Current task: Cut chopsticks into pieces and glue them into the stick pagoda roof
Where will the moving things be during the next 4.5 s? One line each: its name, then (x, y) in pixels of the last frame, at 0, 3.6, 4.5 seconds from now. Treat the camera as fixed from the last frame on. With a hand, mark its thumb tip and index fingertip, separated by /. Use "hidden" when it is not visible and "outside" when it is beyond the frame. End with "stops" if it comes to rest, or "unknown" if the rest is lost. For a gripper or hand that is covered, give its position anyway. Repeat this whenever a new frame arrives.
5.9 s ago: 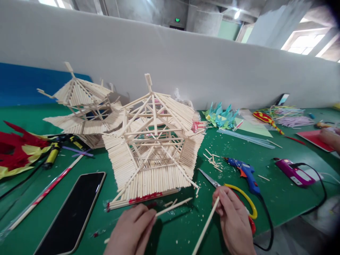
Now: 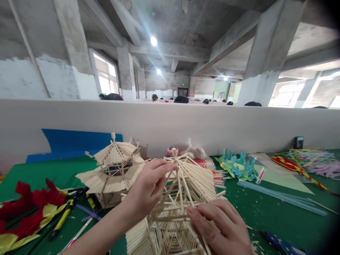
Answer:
wooden chopstick: (190, 200) (188, 207) (186, 210)
left hand: (165, 172)/(179, 167) (170, 179)/(189, 177) (168, 180)/(186, 178)

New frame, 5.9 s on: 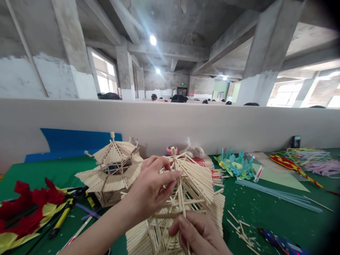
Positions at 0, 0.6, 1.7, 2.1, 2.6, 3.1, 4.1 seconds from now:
left hand: (172, 178)/(186, 175) (172, 184)/(188, 189) (172, 185)/(187, 191) (172, 185)/(188, 190) (172, 186)/(188, 190) (173, 185)/(189, 189) (173, 185)/(186, 190)
right hand: (179, 216)/(169, 238) (179, 218)/(170, 237) (178, 216)/(167, 238) (179, 217)/(168, 238) (178, 217)/(168, 238) (179, 218)/(168, 239) (183, 209)/(173, 230)

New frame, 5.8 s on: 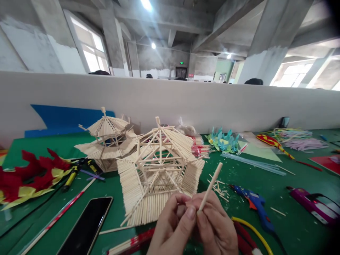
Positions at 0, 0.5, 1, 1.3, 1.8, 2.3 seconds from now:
wooden chopstick: (206, 196) (214, 198) (213, 195) (209, 193) (217, 217) (207, 216)
red-handled scissors: (242, 242) (242, 242) (242, 242) (242, 242) (236, 231) (261, 248)
right hand: (195, 213)/(185, 210) (204, 215)/(193, 206) (206, 213)/(195, 201) (216, 211)/(205, 195) (257, 247)/(247, 228) (256, 253)/(251, 242)

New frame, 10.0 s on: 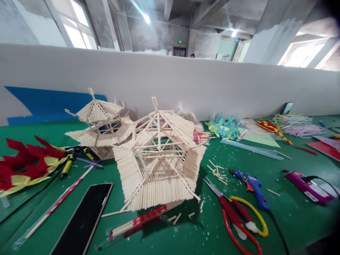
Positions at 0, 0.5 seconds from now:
right hand: (186, 224)/(182, 232) (231, 227)/(223, 227)

